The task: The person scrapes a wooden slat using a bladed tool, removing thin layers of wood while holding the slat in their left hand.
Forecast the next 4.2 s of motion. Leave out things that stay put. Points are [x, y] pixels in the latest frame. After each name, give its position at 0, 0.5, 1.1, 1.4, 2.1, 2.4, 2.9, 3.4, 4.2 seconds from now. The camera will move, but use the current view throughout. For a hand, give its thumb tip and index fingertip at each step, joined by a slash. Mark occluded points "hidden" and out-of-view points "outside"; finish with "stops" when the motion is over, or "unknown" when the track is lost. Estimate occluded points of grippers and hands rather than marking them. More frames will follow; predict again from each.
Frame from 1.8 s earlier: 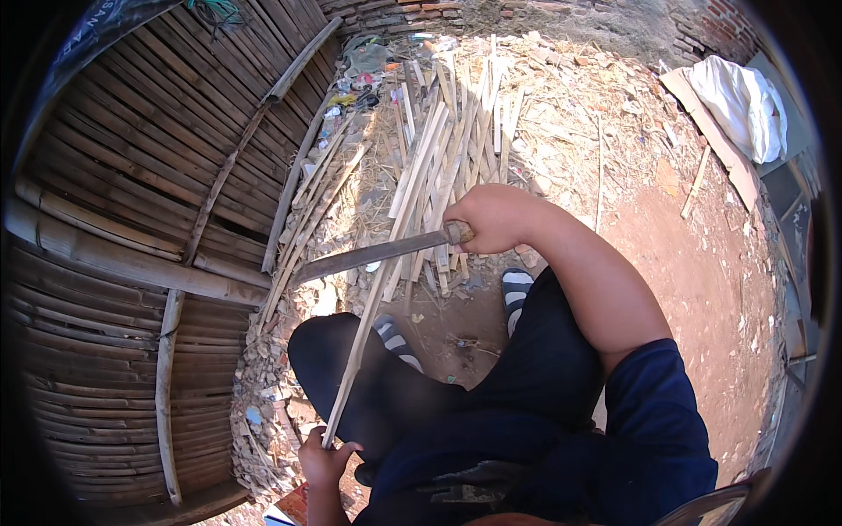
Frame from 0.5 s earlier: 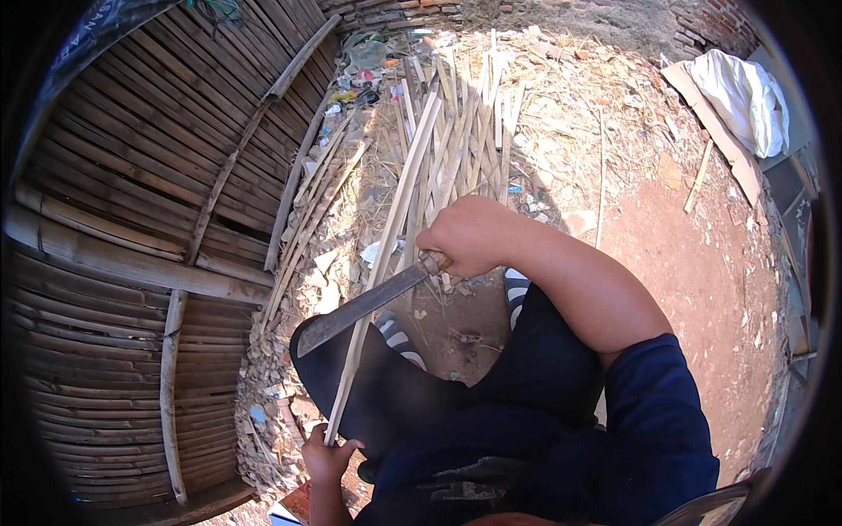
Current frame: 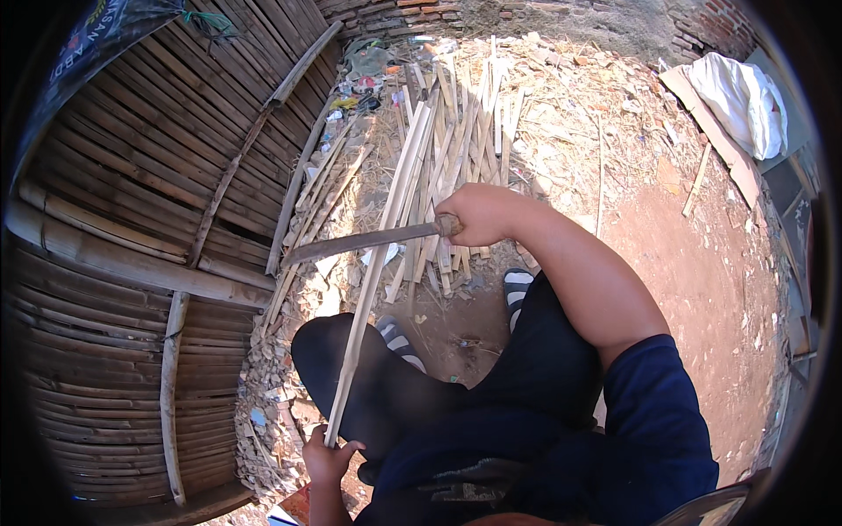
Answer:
machete with wooden handle: [374, 238] [396, 163] [392, 172] [375, 314] [383, 219] [379, 228] [403, 156] [414, 146] [389, 217]
right hand: [452, 246]/[451, 228] [456, 213]/[460, 197] [462, 217]/[463, 200] [451, 277]/[440, 257] [463, 233]/[462, 214] [462, 244]/[458, 225] [473, 203]/[473, 185] [469, 201]/[470, 183] [469, 242]/[461, 220]

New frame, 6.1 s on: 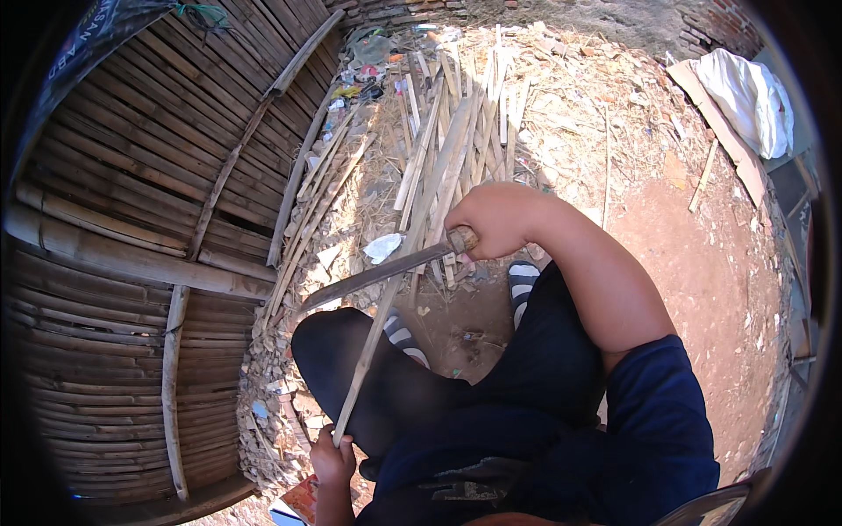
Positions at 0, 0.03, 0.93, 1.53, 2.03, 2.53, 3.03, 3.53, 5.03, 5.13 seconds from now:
machete with wooden handle: [387, 270] [389, 247] [376, 235] [375, 267] [376, 259] [383, 193] [434, 137] [407, 125] [378, 285] [378, 284]
right hand: [471, 251]/[467, 226] [474, 239]/[473, 217] [460, 248]/[457, 225] [458, 261]/[452, 238] [458, 259]/[454, 241] [465, 222]/[465, 207] [476, 191]/[481, 176] [473, 184]/[475, 173] [458, 261]/[452, 239] [461, 256]/[455, 234]

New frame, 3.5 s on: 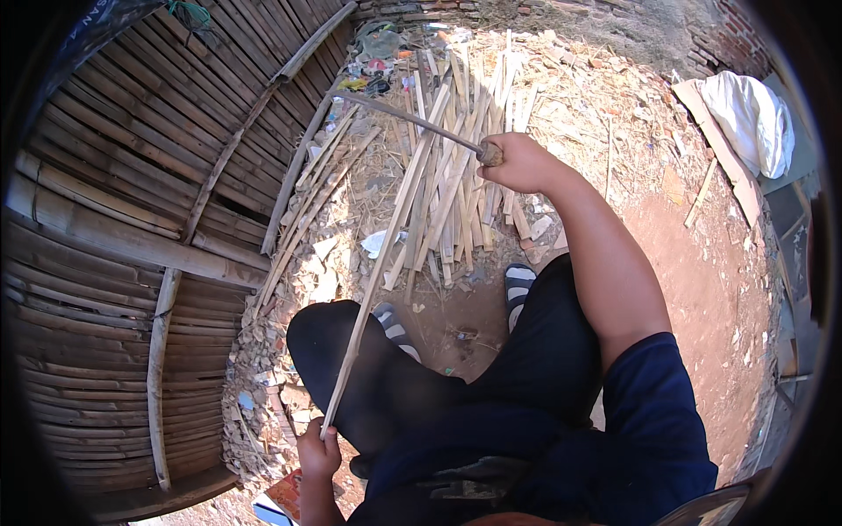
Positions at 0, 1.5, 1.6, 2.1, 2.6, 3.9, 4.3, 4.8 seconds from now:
machete with wooden handle: [418, 121] [379, 280] [379, 279] [375, 293] [380, 220] [376, 289] [415, 136] [424, 118]
right hand: [480, 184]/[482, 173] [462, 260]/[456, 237] [465, 255]/[460, 232] [457, 272]/[451, 249] [467, 239]/[464, 220] [464, 259]/[447, 244] [478, 193]/[482, 177] [475, 190]/[478, 174]

